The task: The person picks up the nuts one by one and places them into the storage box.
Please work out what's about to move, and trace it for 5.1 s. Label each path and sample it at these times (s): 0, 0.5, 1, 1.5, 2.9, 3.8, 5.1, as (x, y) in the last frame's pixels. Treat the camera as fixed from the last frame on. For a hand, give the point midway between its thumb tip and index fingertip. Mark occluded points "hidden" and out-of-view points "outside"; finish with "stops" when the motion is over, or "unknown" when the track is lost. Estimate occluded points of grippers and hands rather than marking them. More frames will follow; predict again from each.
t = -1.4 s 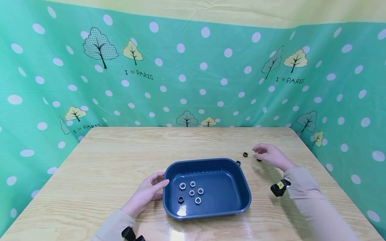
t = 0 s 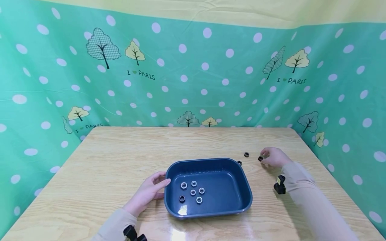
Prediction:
black hex nut: (261, 159) (260, 158) (260, 158) (260, 158) (259, 156) (251, 151) (235, 146)
right hand: (261, 160) (261, 161) (262, 162) (261, 162) (259, 160) (251, 153) (236, 148)

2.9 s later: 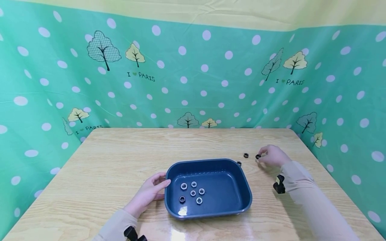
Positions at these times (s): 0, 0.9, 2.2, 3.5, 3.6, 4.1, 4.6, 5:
black hex nut: (258, 157) (251, 152) (236, 147) (207, 156) (205, 158) (199, 169) (199, 179) (202, 183)
right hand: (258, 160) (250, 154) (235, 148) (206, 159) (203, 161) (197, 172) (197, 182) (201, 186)

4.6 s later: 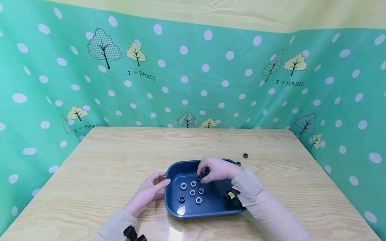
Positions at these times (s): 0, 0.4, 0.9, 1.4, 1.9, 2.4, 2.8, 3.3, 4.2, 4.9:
black hex nut: (199, 178) (202, 183) (205, 182) stops
right hand: (198, 181) (201, 185) (205, 184) (206, 184) (207, 184) (207, 185) (207, 185) (205, 185) (205, 182) (211, 175)

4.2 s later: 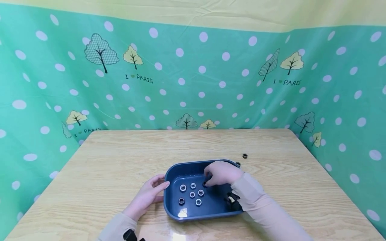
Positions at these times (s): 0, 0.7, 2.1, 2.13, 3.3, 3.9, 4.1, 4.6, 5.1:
right hand: (203, 184) (210, 176) (233, 165) (233, 165) (247, 154) (246, 152) (245, 153) (244, 156) (244, 158)

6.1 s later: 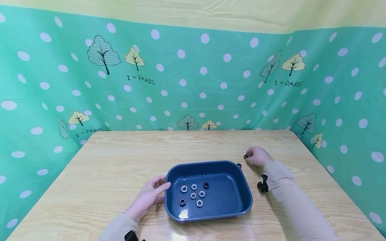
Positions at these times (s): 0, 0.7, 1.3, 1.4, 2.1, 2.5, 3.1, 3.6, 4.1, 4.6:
black hex nut: (246, 157) (246, 157) (245, 156) (246, 156) (246, 157) (247, 156) (249, 154) (249, 153) (250, 150) (246, 146)
right hand: (246, 160) (245, 160) (245, 160) (246, 160) (247, 160) (247, 160) (248, 158) (248, 155) (249, 152) (245, 148)

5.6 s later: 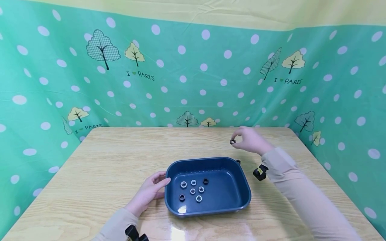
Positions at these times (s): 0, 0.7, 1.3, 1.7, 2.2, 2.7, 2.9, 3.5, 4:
black hex nut: (233, 142) (220, 147) (206, 159) (203, 168) (203, 179) (205, 184) (207, 184) (207, 188) (208, 189)
right hand: (231, 144) (218, 149) (203, 161) (200, 172) (200, 182) (204, 188) (205, 188) (206, 192) (208, 193)

